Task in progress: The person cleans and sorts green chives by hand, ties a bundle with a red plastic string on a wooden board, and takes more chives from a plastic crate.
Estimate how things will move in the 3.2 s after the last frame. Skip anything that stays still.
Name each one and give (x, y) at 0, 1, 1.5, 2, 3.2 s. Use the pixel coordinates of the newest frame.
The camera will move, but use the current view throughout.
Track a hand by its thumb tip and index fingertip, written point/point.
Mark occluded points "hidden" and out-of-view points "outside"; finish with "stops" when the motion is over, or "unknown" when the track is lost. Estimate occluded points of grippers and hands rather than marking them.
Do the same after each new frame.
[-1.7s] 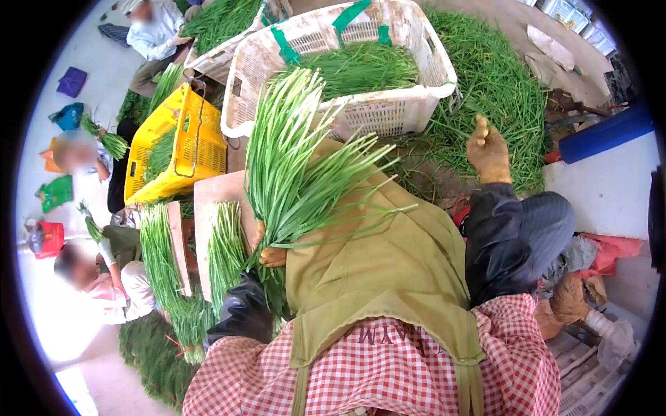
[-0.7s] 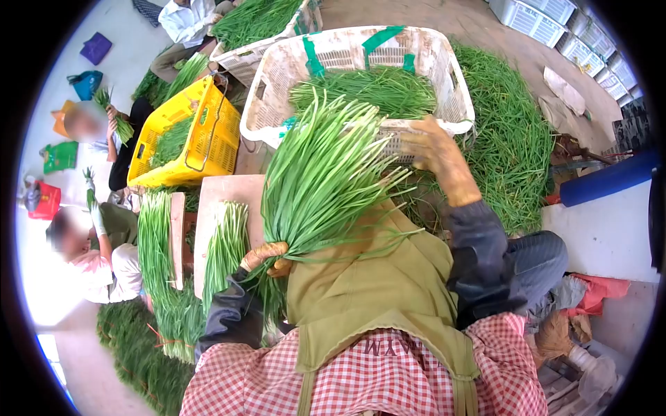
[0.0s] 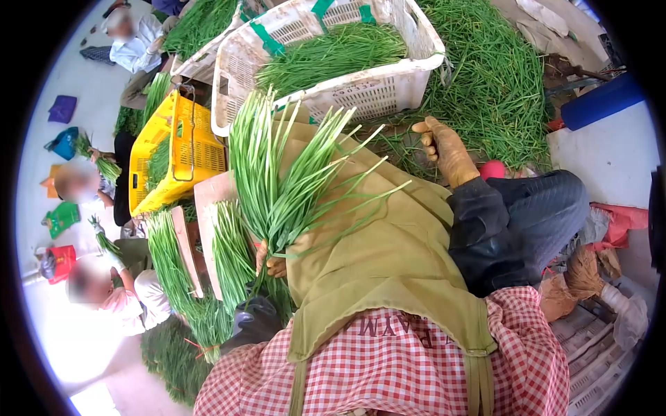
bunch of green chives: (281, 203) (277, 204) (277, 201) (268, 34) (369, 211)
left hand: (266, 243)/(276, 261) (259, 246)/(271, 264) (257, 248)/(260, 257) (209, 69)/(206, 66) (339, 176)/(369, 173)
right hand: (429, 118)/(419, 129) (337, 182)/(336, 175) (413, 137)/(418, 136) (326, 211)/(322, 228) (397, 77)/(323, 89)

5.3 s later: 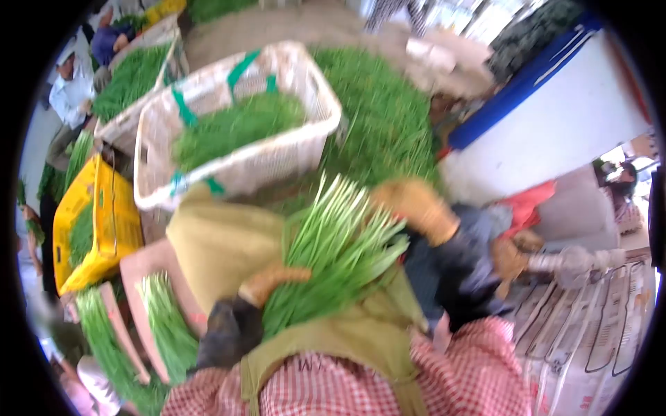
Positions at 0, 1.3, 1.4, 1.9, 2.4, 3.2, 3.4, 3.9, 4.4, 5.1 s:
bunch of green chives: (323, 260) (324, 267) (326, 270) (309, 263) (306, 256) (300, 260) (304, 258) (302, 261) (300, 256) (293, 256)
left hand: (306, 274)/(315, 263) (312, 285)/(308, 265) (315, 289)/(313, 265) (293, 288)/(306, 266) (277, 267)/(291, 271) (270, 265)/(283, 267) (274, 264)/(289, 264) (270, 271)/(289, 272) (271, 266)/(288, 266) (256, 273)/(277, 270)
right hand: (381, 210)/(372, 193) (384, 185)/(385, 191) (362, 198)/(356, 211) (336, 185)/(319, 193) (386, 177)/(382, 178) (417, 164)/(421, 162) (355, 234)/(367, 225) (374, 197)/(378, 196) (342, 220)/(351, 217) (360, 212)/(340, 208)

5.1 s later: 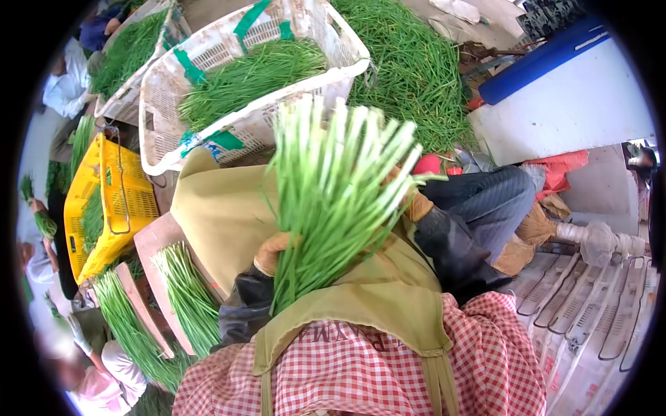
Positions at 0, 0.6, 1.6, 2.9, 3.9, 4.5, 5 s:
bunch of green chives: (323, 213) (329, 233) (335, 228) (321, 220) (327, 221) (320, 220) (315, 225)
left hand: (284, 237)/(306, 231) (243, 198)/(269, 159) (297, 166)/(342, 164) (275, 173)/(340, 176) (285, 178)/(353, 181) (272, 182)/(331, 171) (267, 180)/(331, 175)
right hand: (394, 164)/(371, 158) (373, 108)/(326, 122) (417, 214)/(397, 213) (374, 176)/(362, 182) (371, 178)/(366, 164) (460, 122)/(460, 117) (385, 185)/(396, 159)

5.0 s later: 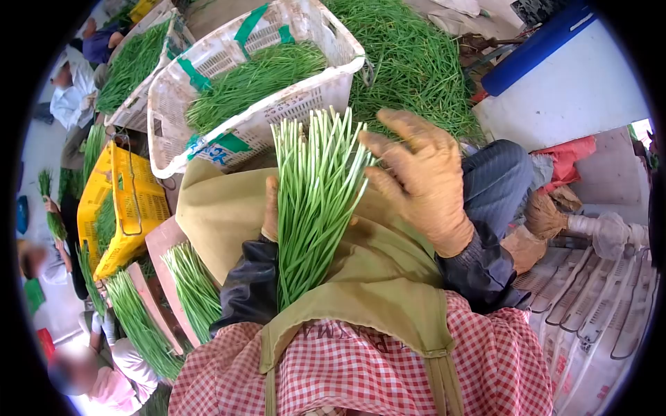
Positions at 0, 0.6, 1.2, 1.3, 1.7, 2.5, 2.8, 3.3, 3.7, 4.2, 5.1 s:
left hand: (262, 176)/(325, 170) (270, 177)/(320, 171) (270, 182)/(314, 177) (269, 179)/(317, 174) (267, 181)/(311, 174) (273, 180)/(316, 176) (267, 181)/(309, 175) (273, 176)/(317, 172) (271, 176)/(319, 171) (271, 183)/(318, 177) (253, 184)/(306, 179)
right hand: (371, 175)/(380, 148) (357, 174)/(358, 161) (462, 98)/(466, 95) (452, 83)/(457, 76) (355, 166)/(358, 147) (392, 115)/(394, 106) (425, 124)/(438, 133) (370, 153)/(347, 147) (358, 180)/(349, 168) (378, 149)/(382, 143) (366, 175)/(357, 176)

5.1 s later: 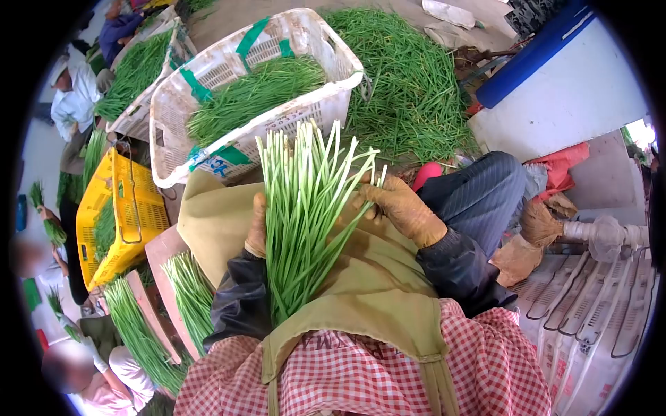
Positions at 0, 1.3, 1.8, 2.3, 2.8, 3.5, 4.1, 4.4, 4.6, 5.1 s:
bunch of green chives: (304, 231) (314, 239) (320, 240) (317, 233) (323, 240) (346, 128) (273, 130) (266, 108) (267, 110) (273, 121)
left hand: (256, 196)/(306, 191) (294, 178)/(333, 173) (301, 183)/(337, 192) (290, 182)/(326, 179) (311, 193)/(343, 197) (262, 141)/(278, 137) (251, 166)/(283, 154) (269, 159)/(302, 146) (290, 164)/(310, 159) (305, 161)/(323, 142)
right hand: (364, 188)/(355, 189) (349, 116)/(344, 117) (333, 163)/(336, 160) (464, 131)/(421, 129) (339, 171)/(333, 139) outside (284, 203)/(259, 202) (263, 102)/(245, 131) (262, 117)/(251, 141) (337, 122)/(314, 150)

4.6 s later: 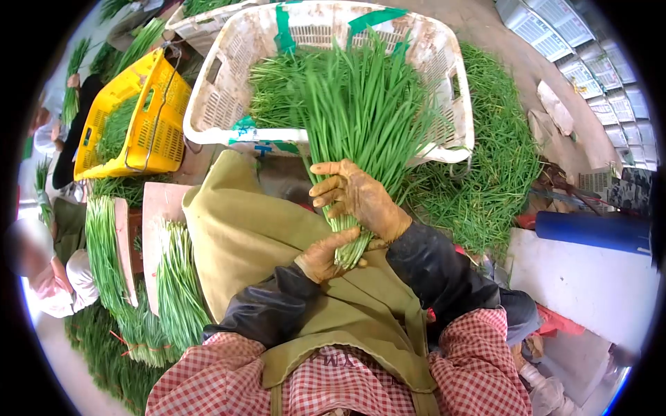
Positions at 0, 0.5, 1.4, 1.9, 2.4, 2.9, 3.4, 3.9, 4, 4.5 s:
bunch of green chives: (359, 146) (363, 178) (337, 166) (352, 173) (357, 179) (353, 181) (354, 179) (347, 178) stops
left hand: (350, 227)/(370, 224) (373, 255)/(399, 234) (354, 240)/(373, 239) (353, 259)/(367, 261) (365, 247)/(375, 251) (352, 234)/(379, 243) (363, 243)/(374, 244) (337, 220)/(368, 230) (336, 220)/(367, 232) (343, 222)/(369, 230)
right hand: (351, 160)/(321, 172) (426, 221)/(383, 229) (344, 197)/(342, 188) (377, 200)/(359, 179) (422, 194)/(418, 198) (363, 196)/(371, 202) (381, 198)/(387, 199) (361, 197)/(365, 194) (357, 199)/(357, 195) (345, 206)/(363, 202)

